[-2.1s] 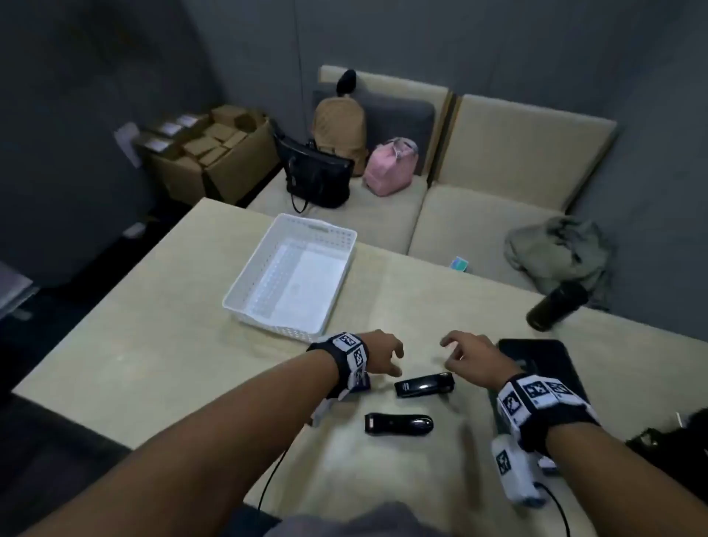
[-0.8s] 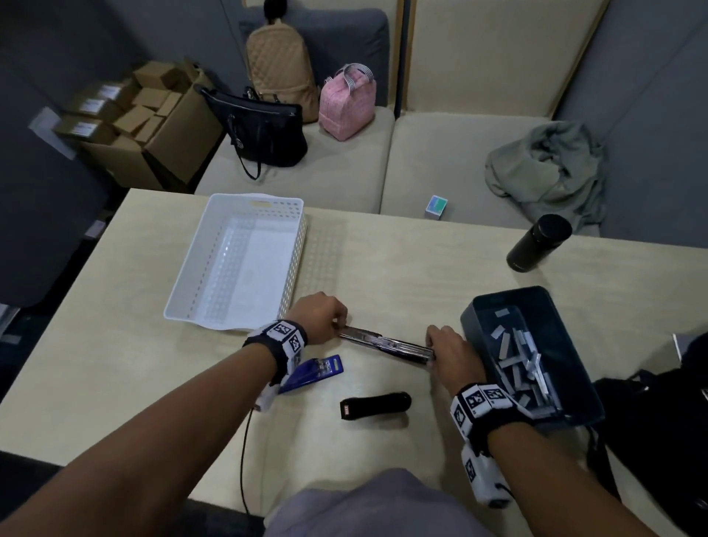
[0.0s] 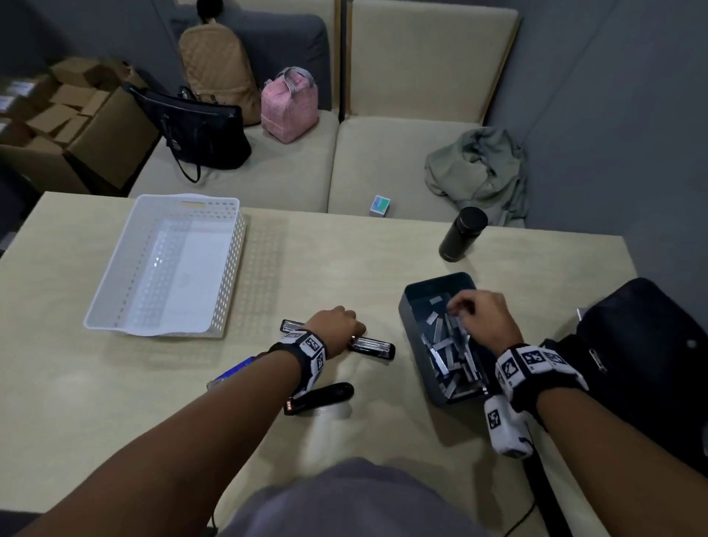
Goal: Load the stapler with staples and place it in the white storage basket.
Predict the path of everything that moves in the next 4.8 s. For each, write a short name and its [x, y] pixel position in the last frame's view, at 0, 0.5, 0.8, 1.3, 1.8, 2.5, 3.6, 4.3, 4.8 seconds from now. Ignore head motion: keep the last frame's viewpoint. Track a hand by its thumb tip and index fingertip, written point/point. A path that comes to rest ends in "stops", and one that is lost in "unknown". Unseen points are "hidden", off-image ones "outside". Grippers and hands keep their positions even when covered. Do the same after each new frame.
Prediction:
glossy black stapler: [356, 343] [358, 347] [357, 347] [358, 350] [345, 356] [328, 357] stops
silver strip of staples: hidden hidden hidden hidden [406, 290] [347, 351] [338, 354] [338, 351] [338, 349]
left hand: [344, 335]/[359, 332] [345, 336]/[361, 332] [345, 337]/[361, 332] [343, 344]/[361, 337] [334, 348]/[348, 346] [318, 353]/[328, 347] [318, 350]/[328, 348] [317, 351]/[329, 349] [318, 346]/[324, 341]
right hand: [468, 312]/[450, 310] [445, 333]/[449, 334] [451, 336]/[441, 331] [453, 349]/[450, 344] [417, 289]/[404, 281] [341, 357]/[343, 356] [343, 356]/[350, 359] [355, 364]/[355, 363] [342, 351]/[341, 350]

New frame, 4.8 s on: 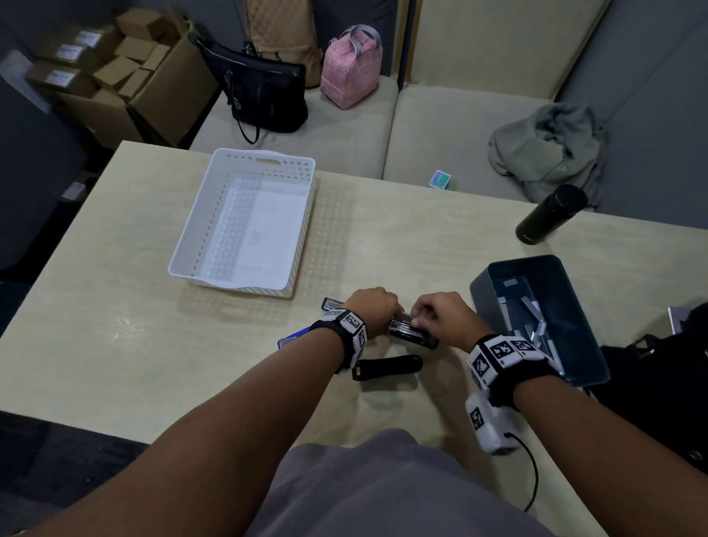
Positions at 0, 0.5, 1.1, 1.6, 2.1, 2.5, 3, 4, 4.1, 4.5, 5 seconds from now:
glossy black stapler: [397, 328] [395, 328] [395, 328] [395, 327] [396, 328] [395, 328] [396, 327] [417, 327] [422, 328] [423, 328] [407, 284]
left hand: [389, 317]/[393, 313] [388, 322]/[395, 321] [390, 320]/[398, 320] [390, 318]/[396, 321] [388, 319]/[396, 321] [388, 318]/[396, 321] [387, 317]/[396, 320] [400, 314]/[404, 299] [410, 317]/[409, 302] [399, 325]/[410, 309] [389, 285]/[403, 265]
right hand: [415, 324]/[415, 323] [416, 332]/[415, 330] [419, 329]/[412, 330] [415, 330]/[416, 330] [416, 334]/[415, 330] [417, 331]/[415, 329] [417, 334]/[418, 328] [441, 337]/[426, 314] [443, 340]/[430, 313] [440, 336]/[431, 312] [402, 302]/[403, 292]

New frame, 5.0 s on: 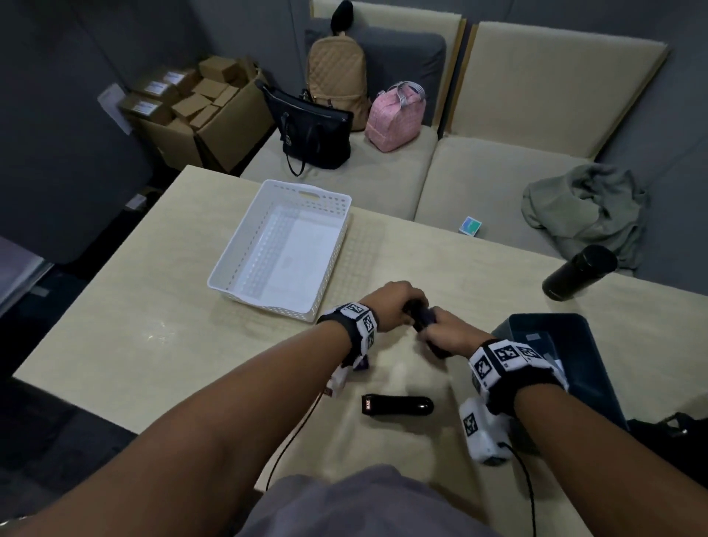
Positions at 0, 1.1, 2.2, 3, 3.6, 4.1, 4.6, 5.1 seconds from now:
glossy black stapler: [425, 323] [329, 227] [324, 246] stops
black stapler with orange tip: [397, 405] [397, 405] [421, 410] [408, 398] [439, 404] [440, 408] stops
left hand: [407, 321]/[423, 304] [327, 231]/[317, 240] [409, 421]/[409, 404] [396, 389]/[404, 376] [448, 401]/[421, 392] [449, 407]/[425, 394] [440, 406]/[423, 400] [448, 411]/[428, 402]
right hand: [418, 340]/[420, 330] [362, 288]/[369, 275] [448, 424]/[438, 411] [458, 417]/[445, 399] [510, 341]/[497, 338] [529, 377]/[529, 362] [521, 368]/[519, 349] [549, 395]/[536, 396]

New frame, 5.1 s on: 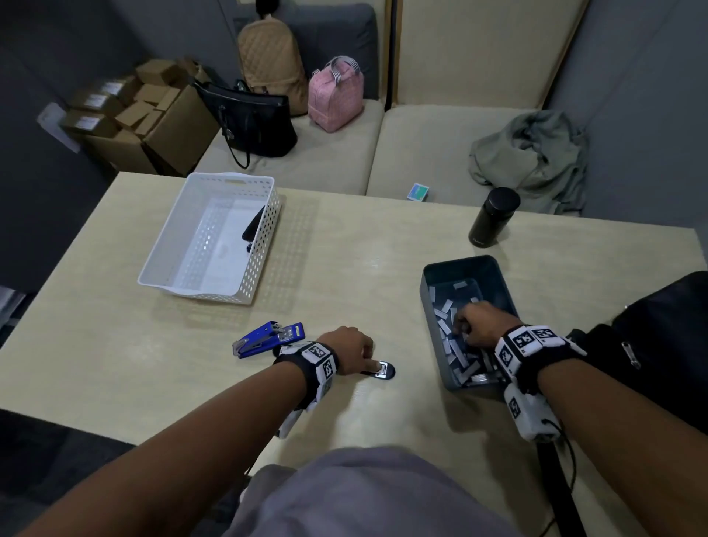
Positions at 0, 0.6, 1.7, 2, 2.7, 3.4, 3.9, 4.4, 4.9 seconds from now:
black stapler with orange tip: [378, 370] [383, 377] [360, 378] [356, 372] [353, 373] stops
silver strip of staples: hidden hidden [386, 315] [375, 358] [356, 370] [393, 316] [362, 370] hidden hidden
left hand: [380, 365]/[364, 362] [384, 371]/[368, 365] [374, 373]/[353, 372] [347, 360]/[351, 365] [344, 358]/[351, 363] [340, 359]/[351, 366] [351, 363]/[351, 368] [339, 359]/[352, 367] [343, 358]/[353, 366]
right hand: [470, 337]/[459, 339] [461, 342]/[454, 337] [384, 318]/[382, 321] [378, 359]/[374, 356] [358, 373]/[358, 368] [386, 324]/[383, 312] [364, 379]/[358, 374] stops

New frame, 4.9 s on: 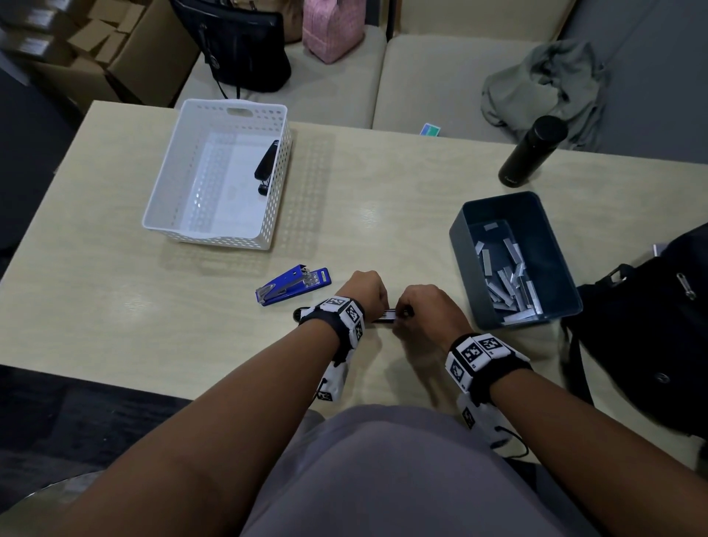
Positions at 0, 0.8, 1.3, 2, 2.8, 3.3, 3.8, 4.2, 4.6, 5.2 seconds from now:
black stapler with orange tip: [386, 316] [374, 312] [403, 303] [309, 178] [258, 146] [253, 160] stops
blue stapler: [293, 285] [293, 285] [293, 285] [293, 285] [293, 285] [293, 285] [363, 297] [375, 300] [365, 301] [389, 309]
left hand: [375, 302]/[385, 309] [338, 314]/[344, 302] [385, 316]/[391, 290] [314, 159]/[325, 181] [261, 150]/[251, 155] [315, 177]/[312, 180] [348, 297]/[339, 287] [378, 308]/[363, 293] [317, 300]/[314, 294] [402, 300]/[381, 301]
right hand: [400, 322]/[397, 318] [415, 320]/[407, 295] [419, 336]/[406, 278] [296, 203]/[288, 199] [302, 221]/[311, 209] [333, 235]/[337, 225] [377, 295]/[374, 290] [382, 305]/[391, 307] [400, 305]/[406, 299] [413, 305]/[422, 300]

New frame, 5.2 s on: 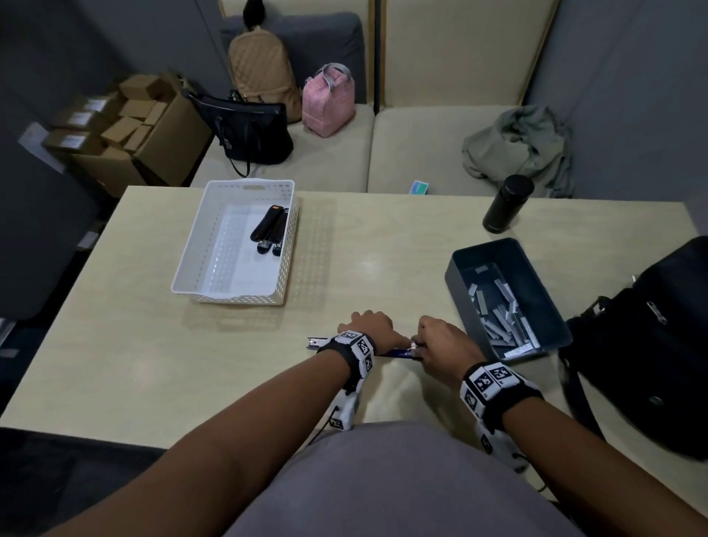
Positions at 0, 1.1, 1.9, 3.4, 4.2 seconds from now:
blue stapler: [396, 352] [391, 349] [392, 348] [380, 349] [379, 350]
silver strip of staples: hidden hidden [503, 310] [390, 343] [386, 343]
left hand: [407, 343]/[388, 344] [375, 341]/[372, 345] stops
right hand: [418, 347]/[425, 341] [500, 276]/[491, 272] [500, 301]/[495, 304] [400, 344]/[405, 339] [392, 344]/[389, 341]

